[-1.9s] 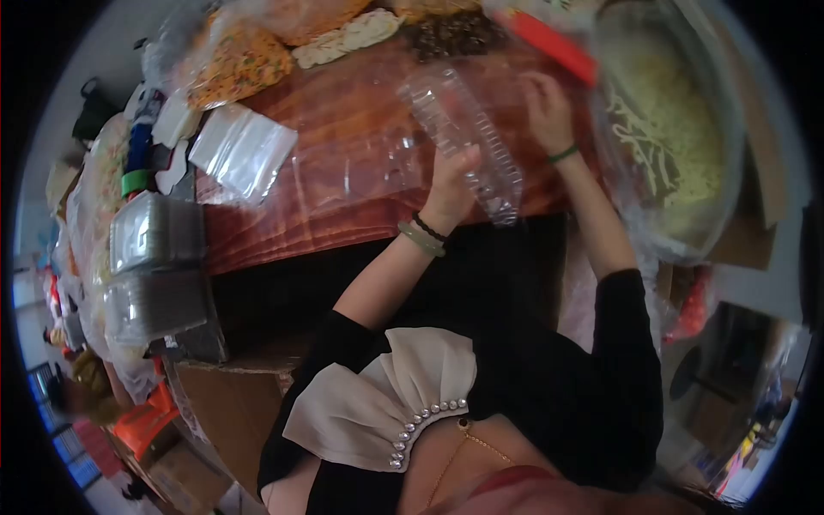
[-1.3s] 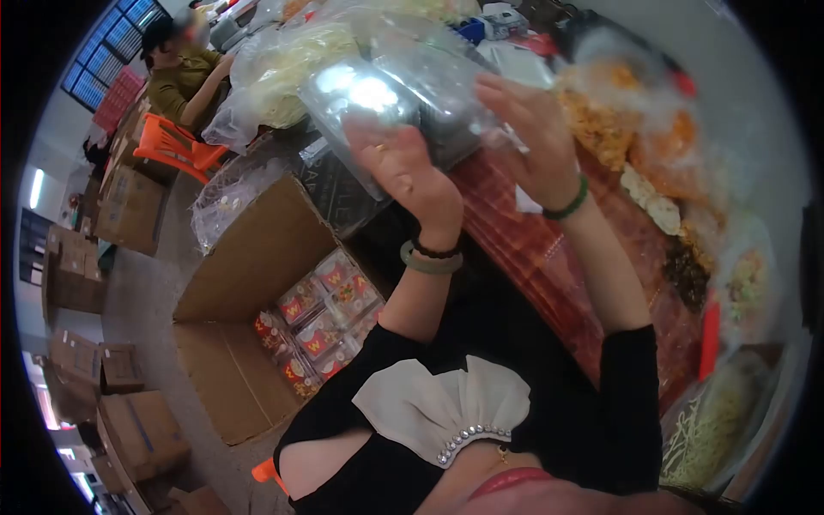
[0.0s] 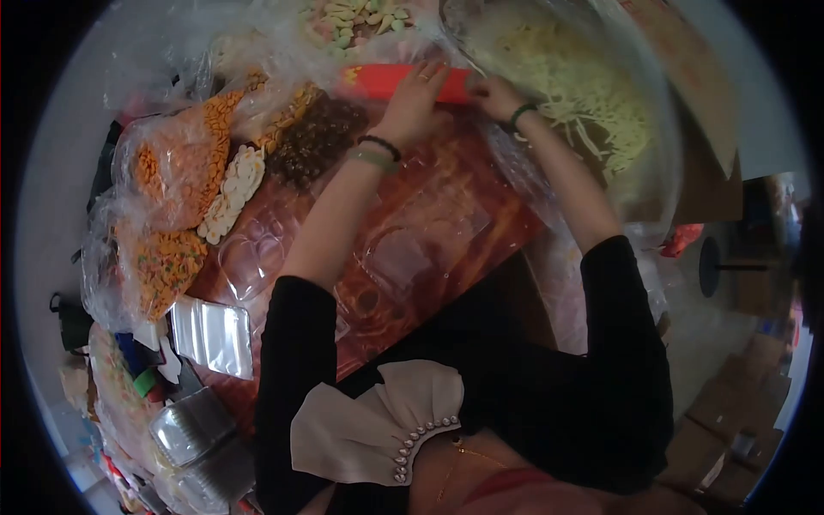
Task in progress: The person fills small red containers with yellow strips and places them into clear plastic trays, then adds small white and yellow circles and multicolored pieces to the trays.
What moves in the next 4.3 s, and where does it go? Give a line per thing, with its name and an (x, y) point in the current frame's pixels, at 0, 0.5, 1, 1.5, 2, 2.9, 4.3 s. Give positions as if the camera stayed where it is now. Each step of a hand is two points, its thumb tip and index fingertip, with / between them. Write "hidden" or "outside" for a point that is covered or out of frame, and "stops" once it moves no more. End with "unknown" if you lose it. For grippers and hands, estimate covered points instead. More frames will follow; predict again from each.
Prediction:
small red fry carton: (457, 86) (472, 80) (502, 77) (537, 107) (545, 112) (559, 127) (556, 102)
bunch of pale yellow strips: hidden hidden hidden hidden hidden (584, 99) (561, 97)
left hand: (451, 113)/(449, 67) (458, 103)/(459, 62) (500, 84)/(497, 77) (532, 114)/(530, 109) (540, 118)/(538, 110) (556, 135)/(552, 128) (559, 112)/(551, 96)
right hand: (470, 101)/(470, 97) (493, 94)/(492, 93) (557, 100)/(565, 84) (558, 76)/(562, 55) (572, 98)/(576, 76) (577, 108)/(586, 93) (563, 92)/(561, 86)

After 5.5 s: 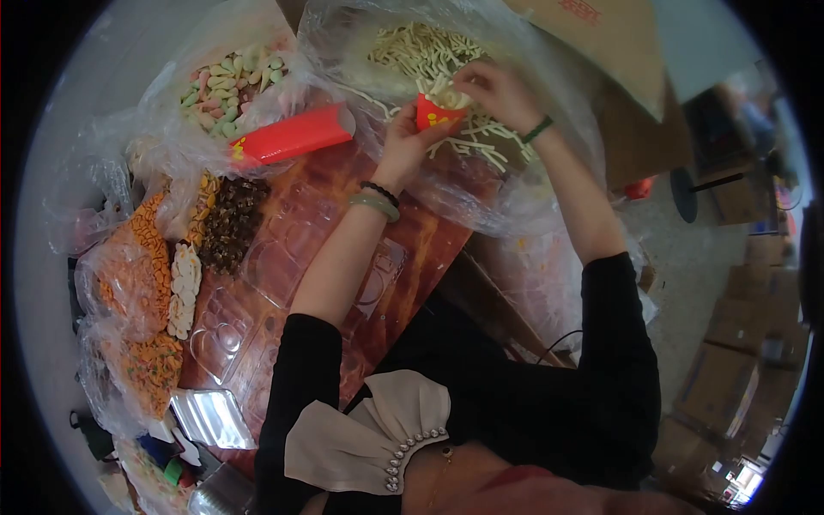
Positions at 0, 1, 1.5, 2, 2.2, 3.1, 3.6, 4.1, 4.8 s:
small red fry carton: (439, 113) (447, 118) (433, 116) (420, 125) (407, 137) (279, 237) (258, 267) (236, 294) (255, 293)
bunch of pale yellow strips: (444, 93) (450, 98) (437, 98) (415, 102) (404, 115) (252, 221) (230, 252) (228, 273) (238, 277)
left hand: (448, 123)/(440, 101) (451, 127)/(447, 108) (442, 122)/(433, 104) (437, 130)/(427, 115) (424, 137)/(414, 121) (300, 228)/(284, 207) (280, 257)/(264, 236) (258, 276)/(246, 259) (282, 292)/(221, 273)
right hand: (460, 86)/(458, 80) (451, 74)/(443, 72) (450, 93)/(449, 81) (428, 104)/(420, 97) (408, 116)/(400, 102) (279, 218)/(268, 213) (244, 248)/(237, 242) (243, 261)/(233, 261) (261, 273)/(256, 266)

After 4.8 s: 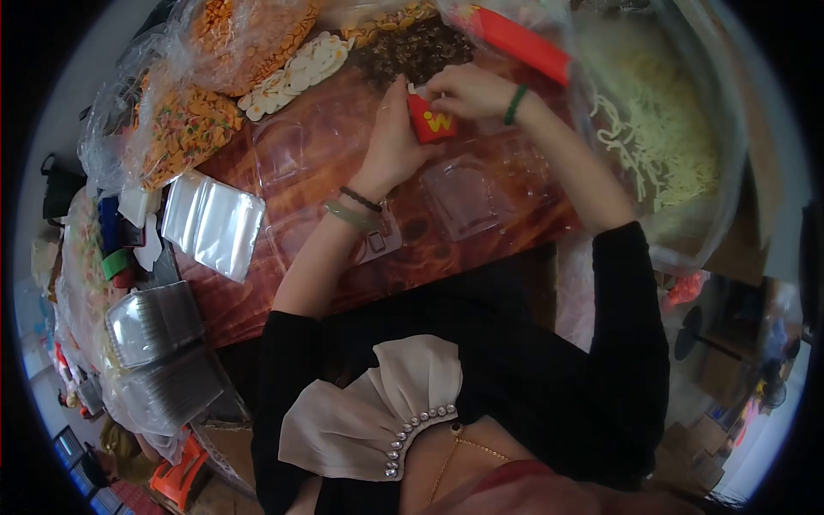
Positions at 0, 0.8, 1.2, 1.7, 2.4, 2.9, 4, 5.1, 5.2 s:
small red fry carton: (433, 118) (440, 117) (450, 117) stops
small red fry carton: hidden hidden (558, 65) (581, 68) (619, 109) (634, 139) (650, 143) (646, 141) (649, 136)
left hand: (443, 141)/(399, 77) (440, 134)/(419, 83) (535, 77)/(545, 38) (563, 83)/(575, 48) (625, 118)/(622, 102) (642, 151)/(640, 133) (655, 150)/(649, 138) (653, 148)/(652, 132) (653, 143)/(653, 128)
right hand: (436, 110)/(432, 101) (456, 95)/(450, 83) (572, 83)/(573, 80) (604, 88)/(604, 87) (641, 134)/(660, 124) (649, 134)/(659, 132) (664, 140)/(668, 129) (666, 143)/(658, 140) (672, 140)/(664, 134)

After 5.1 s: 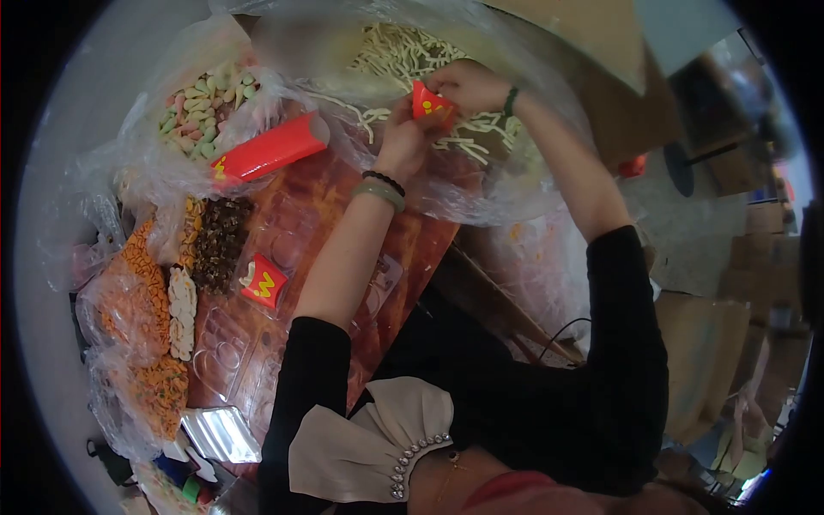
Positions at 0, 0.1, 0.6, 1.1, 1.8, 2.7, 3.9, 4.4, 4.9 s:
small red fry carton: (433, 107) (428, 101) (409, 104) (405, 111) (414, 125) (427, 133) (308, 325) (326, 325) (326, 325)
bunch of pale yellow strips: (440, 90) (431, 82) (410, 84) (409, 90) (418, 101) (429, 110) (285, 310) (305, 313) (305, 313)
left hand: (440, 109)/(430, 90) (432, 107)/(425, 89) (409, 109)/(409, 92) (408, 117)/(404, 96) (418, 131)/(410, 107) (428, 140)/(423, 116) (344, 358)/(259, 343) (314, 317)/(245, 298) (325, 159)/(301, 108)
right hand: (442, 93)/(435, 96) (446, 81)/(438, 82) (474, 74)/(475, 53) (463, 73)/(465, 58) (429, 78)/(428, 69) (417, 59)/(421, 53) (304, 325)/(297, 318) (299, 162)/(301, 146) (317, 150)/(321, 145)

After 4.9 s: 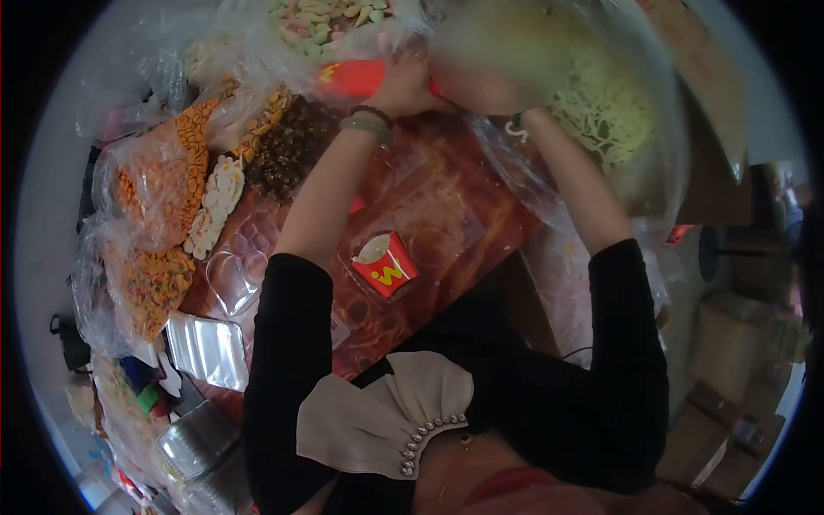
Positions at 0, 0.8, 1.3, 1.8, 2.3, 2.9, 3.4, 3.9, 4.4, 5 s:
small red fry carton: (435, 88) (503, 60) (488, 95) (499, 93) (544, 132) (555, 128) (550, 131) (553, 130) (559, 127) (554, 97)
left hand: (447, 109)/(443, 51) (508, 67)/(502, 55) (489, 104)/(485, 82) (502, 104)/(501, 89) (545, 139)/(547, 121) (552, 138)/(554, 118) (553, 141)/(552, 120) (558, 138)/(555, 121) (565, 134)/(564, 122) (565, 109)/(554, 91)
right hand: (446, 97)/(448, 94) (565, 67)/(561, 58) outside (550, 52)/(561, 40) (554, 89)/(579, 60) (566, 101)/(589, 81) (570, 119)/(585, 104) (571, 91)/(584, 79) (569, 95)/(579, 83) (569, 92)/(564, 84)

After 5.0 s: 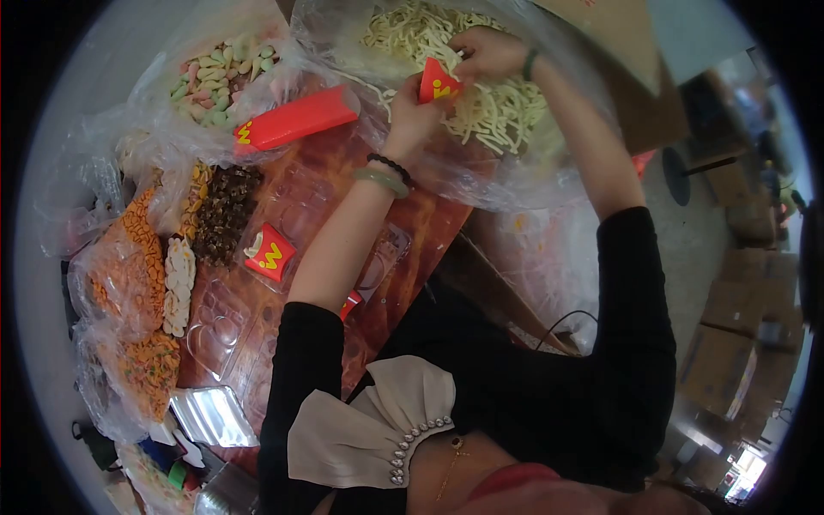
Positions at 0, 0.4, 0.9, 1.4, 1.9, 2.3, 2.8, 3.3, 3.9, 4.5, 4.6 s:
small red fry carton: (439, 84) (438, 87) (430, 99) (413, 106) (383, 148) (299, 241) (208, 358) (211, 359) (208, 351) stops
small red fry carton: hidden hidden hidden hidden hidden hidden hidden hidden (331, 110) (354, 71) (363, 72)
bunch of pale yellow strips: (447, 59) (443, 68) (436, 82) (415, 85) (364, 114) (281, 217) (191, 345) stops
left hand: (452, 92)/(438, 77) (452, 94)/(438, 76) (439, 107)/(430, 88) (420, 112)/(418, 90) (401, 160)/(388, 130) (319, 239)/(299, 216) (235, 368)/(191, 361) (232, 360)/(185, 369) (338, 125)/(318, 85) (366, 78)/(347, 59) (373, 76)/(364, 64)
right hand: (450, 73)/(446, 66) (448, 73)/(442, 71) (433, 78)/(426, 77) (465, 59)/(461, 52) (389, 135)/(379, 118) (299, 235)/(284, 226) (203, 355)/(198, 344) (202, 345)/(197, 339) (357, 115)/(357, 108) (395, 74)/(389, 67) (418, 64)/(415, 60)

